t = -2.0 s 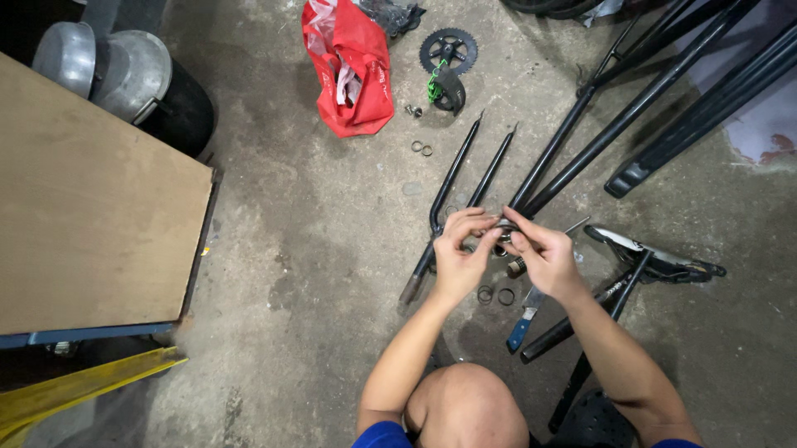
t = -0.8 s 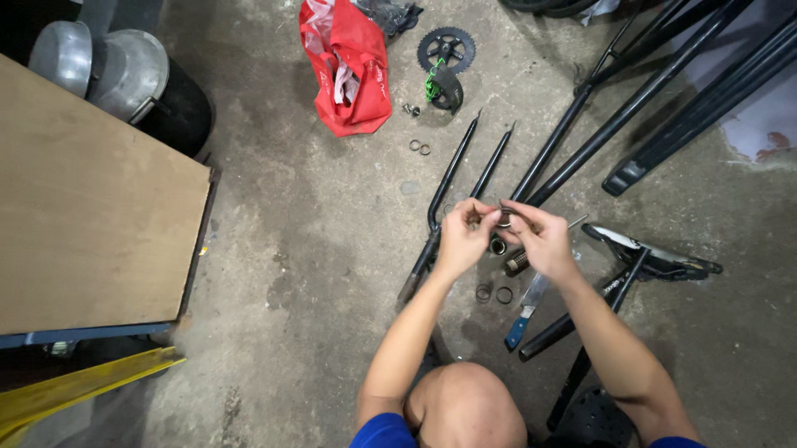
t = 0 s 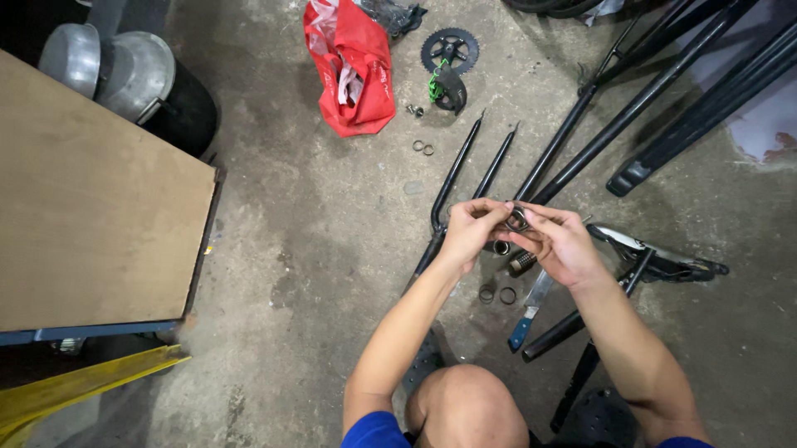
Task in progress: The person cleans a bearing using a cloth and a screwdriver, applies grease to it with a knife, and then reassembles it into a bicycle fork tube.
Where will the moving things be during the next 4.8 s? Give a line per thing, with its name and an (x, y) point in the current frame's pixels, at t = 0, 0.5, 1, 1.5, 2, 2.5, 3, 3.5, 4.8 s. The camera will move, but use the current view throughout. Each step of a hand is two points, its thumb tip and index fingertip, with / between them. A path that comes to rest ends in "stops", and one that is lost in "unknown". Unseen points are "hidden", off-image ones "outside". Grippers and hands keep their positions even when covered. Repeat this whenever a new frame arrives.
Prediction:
shiny silver bearing cup: (517, 219) (521, 214) (519, 208) (511, 208) (504, 214) (502, 216) (504, 225) (496, 229) (519, 275)
thin metal bearing ring: hidden hidden hidden (506, 209) (500, 213) (471, 260) (459, 281) stops
dark headset cup: hidden hidden hidden hidden hidden (467, 254) (467, 254) (467, 254) (506, 247)
left hand: (507, 205)/(511, 208) (512, 201)/(517, 205) (508, 208)/(508, 200) (507, 223)/(501, 195) (496, 223)/(494, 215) (462, 239)/(459, 237) (458, 295)/(458, 275) (421, 280)/(399, 269) (512, 261)/(507, 236)
right hand: (532, 213)/(515, 205) (536, 207)/(519, 202) (533, 207)/(516, 199) (521, 209)/(511, 196) (519, 211)/(501, 205) (517, 213)/(504, 207) (516, 222)/(506, 215) (508, 226)/(498, 221) (522, 269)/(515, 267)

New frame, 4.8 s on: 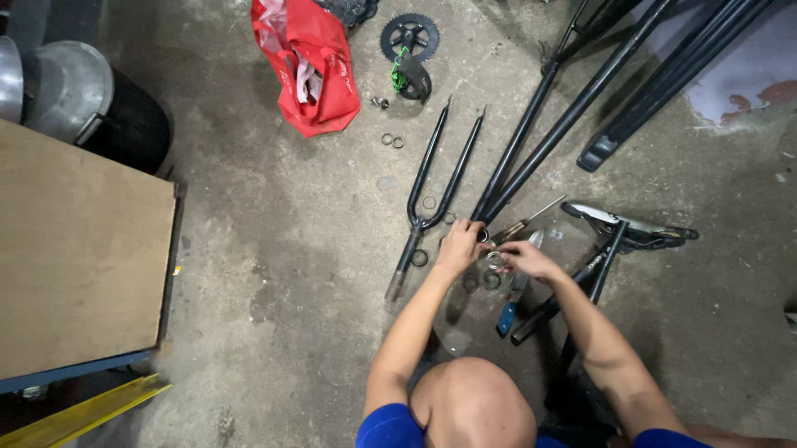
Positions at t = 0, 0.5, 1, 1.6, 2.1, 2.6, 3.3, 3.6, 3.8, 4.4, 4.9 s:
wooden-handled screwdriver: (524, 223) (524, 223) (518, 245) (537, 235) (467, 253) (451, 253) (491, 244) (490, 245) (485, 246) (471, 245) (475, 247)
shiny silver bearing cup: (496, 260) (487, 260) (480, 265) stops
dark headset cup: (481, 234) (483, 237) (481, 238) (483, 236) (440, 249) (440, 249) hidden hidden hidden hidden hidden
dark headset cup: (420, 258) (420, 258) (420, 258) (420, 258) (420, 258) (445, 250) (482, 239) (477, 240) (479, 241) (477, 243) (473, 245)
left hand: (487, 247)/(481, 223) (486, 251)/(475, 225) (487, 249)/(482, 240) (490, 249)/(485, 241) (445, 297)/(444, 287) (413, 269)/(415, 260) (487, 251)/(484, 227) (484, 252)/(479, 229) stops
right hand: (499, 254)/(492, 252) (501, 249)/(501, 240) (534, 241)/(521, 230) (536, 238)/(536, 224) (492, 261)/(494, 258) (495, 261)/(497, 257) (511, 257)/(510, 253) (510, 263)/(508, 259) (507, 265)/(506, 261) stops

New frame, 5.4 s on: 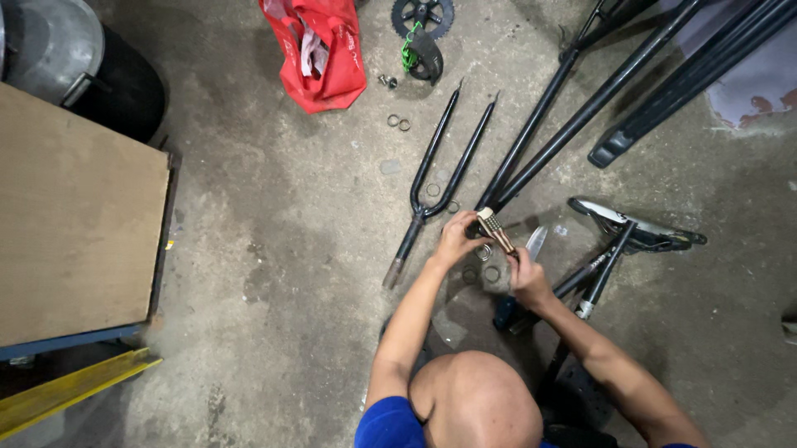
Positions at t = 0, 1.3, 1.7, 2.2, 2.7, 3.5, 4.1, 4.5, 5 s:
wooden-handled screwdriver: (503, 241) (512, 241) (528, 238) (517, 250) (535, 248) (531, 246) (525, 233) (529, 234) (518, 236)
right hand: (511, 259)/(513, 252) (519, 257)/(522, 252) (528, 250)/(531, 250) (521, 267)/(522, 260) (534, 256)/(534, 253) (527, 261)/(529, 254) (528, 243)/(533, 242) (529, 251)/(531, 242) (519, 251)/(525, 243)

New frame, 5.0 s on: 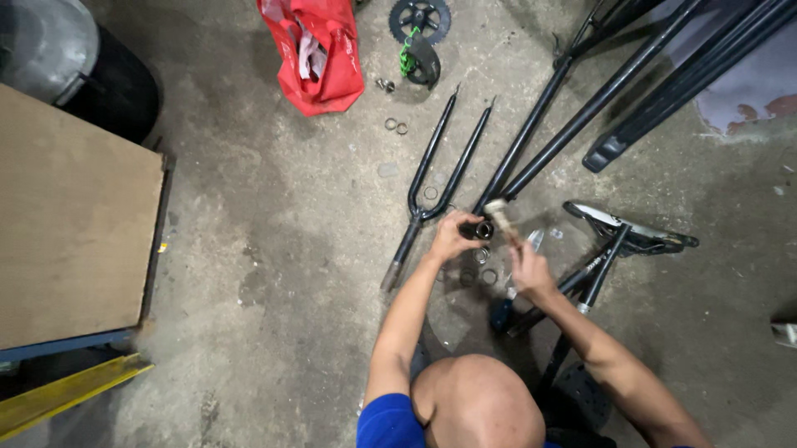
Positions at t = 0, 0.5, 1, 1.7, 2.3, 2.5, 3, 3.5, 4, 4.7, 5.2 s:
wooden-handled screwdriver: (512, 236) (546, 248) (538, 245) (534, 234) (521, 239) (507, 239) (514, 230) (518, 231) (523, 231) (507, 236) (509, 234)
dark headset cup: (481, 230) (481, 229) hidden hidden (438, 227) (447, 229) (461, 223) (470, 223) (485, 223) stops
left hand: (483, 240)/(476, 218) (485, 244)/(485, 213) (492, 226)/(484, 221) (497, 231)/(488, 225) (443, 226)/(440, 219) (445, 236)/(451, 231) (439, 218)/(464, 205) (458, 233)/(469, 208) (490, 241)/(487, 209) stops
right hand: (514, 251)/(519, 244) (540, 248)/(544, 253) (535, 249)/(539, 253) (532, 235)/(531, 238) (521, 250)/(520, 248) (506, 251)/(507, 246) (513, 243)/(511, 238) (517, 242)/(514, 244) (521, 242)/(517, 246) (508, 248)/(509, 247) (511, 246)/(512, 244)

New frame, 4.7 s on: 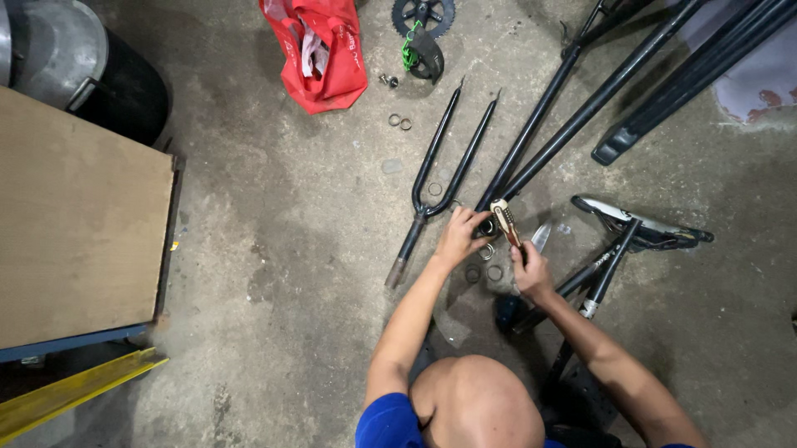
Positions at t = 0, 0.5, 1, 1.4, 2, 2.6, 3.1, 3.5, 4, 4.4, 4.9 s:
wooden-handled screwdriver: (513, 236) (515, 235) (538, 235) (552, 241) (548, 242) (538, 243) (553, 235) (510, 241) stops
dark headset cup: (452, 235) (452, 235) (452, 235) (452, 235) (452, 235) (488, 227) (487, 226) (485, 226) (487, 227) (487, 229) (467, 233)
dark headset cup: (487, 227) (488, 225) (450, 218) (449, 263) (439, 260) (429, 258) stops
left hand: (489, 240)/(489, 211) (493, 237)/(487, 211) (462, 226)/(449, 205) (454, 278)/(446, 251) (451, 252)/(439, 227) (497, 245)/(484, 206) (495, 240)/(486, 213) (488, 238)/(482, 213) (484, 238)/(482, 215) (486, 238)/(482, 218) (481, 243)/(474, 217)
right hand: (514, 249)/(515, 248) (517, 247)/(518, 244) (535, 246)/(533, 247) (550, 240)/(553, 246) (546, 240)/(546, 245) (536, 242)/(541, 243) (546, 244)/(549, 245) (511, 254)/(514, 249) (511, 261)/(514, 256) stops

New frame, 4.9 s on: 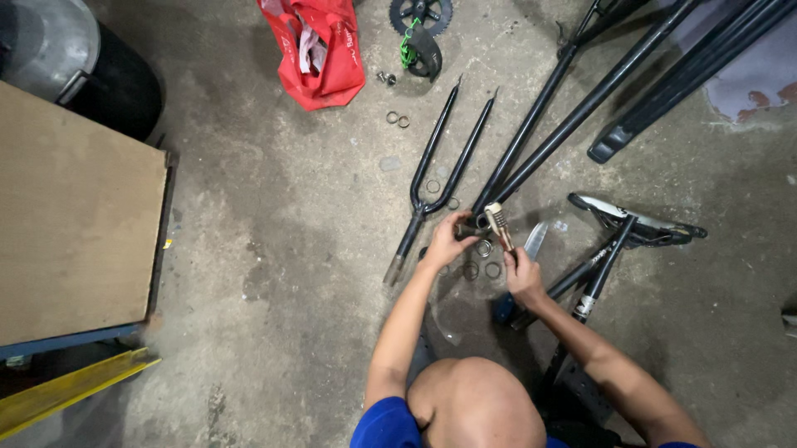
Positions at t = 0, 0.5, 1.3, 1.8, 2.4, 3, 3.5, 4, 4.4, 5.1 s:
wooden-handled screwdriver: (506, 240) (533, 236) (539, 245) (543, 242) (542, 236) (540, 240) (538, 239) (535, 242) (548, 235) (554, 231)
dark headset cup: (463, 230) (472, 229) (487, 228) (487, 225) (465, 228) (447, 235) stops
left hand: (477, 240)/(470, 214) (450, 209)/(468, 210) (490, 238)/(489, 216) (495, 236)/(490, 217) (483, 236)/(468, 218) (485, 272)/(474, 254) (453, 252)/(440, 233) (434, 271)/(427, 252) (432, 272)/(422, 255) (466, 282)/(459, 266)
right hand: (507, 255)/(509, 253) (528, 250)/(526, 247) (537, 242)/(536, 254) (536, 240)/(539, 247) (538, 238)/(540, 247) (537, 242)/(541, 248) (532, 242)/(538, 249) (528, 243)/(539, 250) (544, 233)/(552, 241) (568, 247)/(573, 243)

